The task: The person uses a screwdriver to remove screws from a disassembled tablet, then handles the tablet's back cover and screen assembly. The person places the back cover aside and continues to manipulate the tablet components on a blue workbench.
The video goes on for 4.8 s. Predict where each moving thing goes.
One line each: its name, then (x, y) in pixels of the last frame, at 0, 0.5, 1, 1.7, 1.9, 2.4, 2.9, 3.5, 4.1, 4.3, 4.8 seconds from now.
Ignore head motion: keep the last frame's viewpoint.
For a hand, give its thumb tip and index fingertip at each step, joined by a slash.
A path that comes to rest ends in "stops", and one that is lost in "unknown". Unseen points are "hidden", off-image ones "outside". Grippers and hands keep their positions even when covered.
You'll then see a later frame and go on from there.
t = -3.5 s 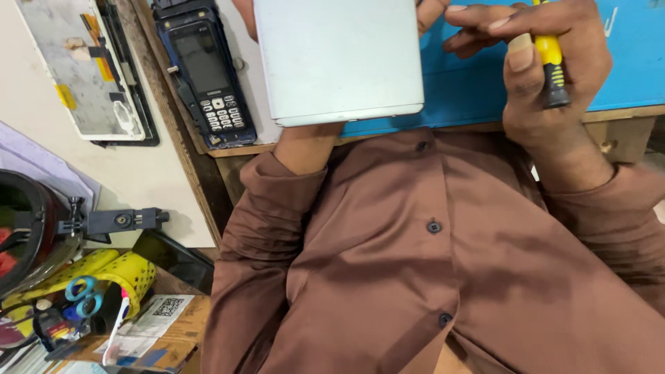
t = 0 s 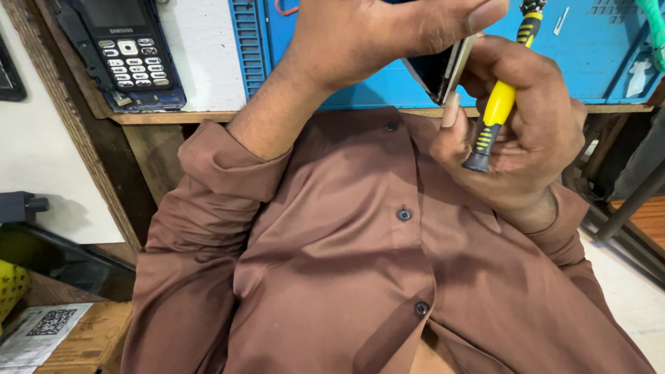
white tablet with black screen: (436, 60) (441, 60) (438, 1) outside outside outside (572, 4) (524, 96) (504, 67) (491, 63) (507, 52)
yellow and black screwdriver: (507, 85) (507, 85) (510, 87) (513, 81) (507, 87) outside outside outside outside (664, 141) outside
right hand: (452, 97)/(487, 61) (448, 96)/(485, 53) (452, 94)/(489, 53) (454, 103)/(485, 49) (446, 112)/(472, 61) outside outside outside/(639, 108) (589, 190)/(620, 122) (559, 182)/(593, 127) (572, 168)/(610, 136)

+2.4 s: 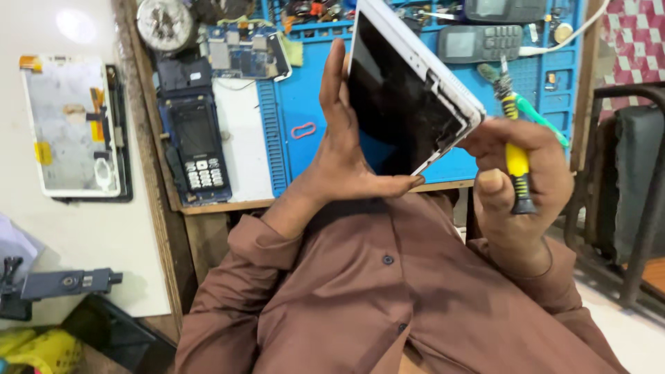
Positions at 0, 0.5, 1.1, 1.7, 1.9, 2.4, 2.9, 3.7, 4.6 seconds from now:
white tablet with black screen: (403, 96) (432, 123) (412, 165) (406, 153) (403, 152) (412, 146) (410, 144) (406, 148) (428, 183)
yellow and black screwdriver: (514, 143) (530, 145) (505, 177) (507, 182) (504, 182) (514, 187) (521, 194) (515, 209) (510, 220)
left hand: (421, 178)/(331, 59) (430, 188)/(369, 76) (423, 208)/(362, 84) (422, 200)/(367, 81) (423, 200)/(366, 83) (426, 196)/(369, 82) (426, 192)/(365, 81) (431, 196)/(364, 79) (432, 201)/(437, 157)
right hand: (486, 181)/(486, 130) (514, 178)/(500, 135) (479, 216)/(459, 164) (469, 212)/(467, 173) (463, 214)/(464, 178) (470, 205)/(475, 182) (477, 205)/(487, 185) (458, 236)/(472, 201) (452, 251)/(464, 211)

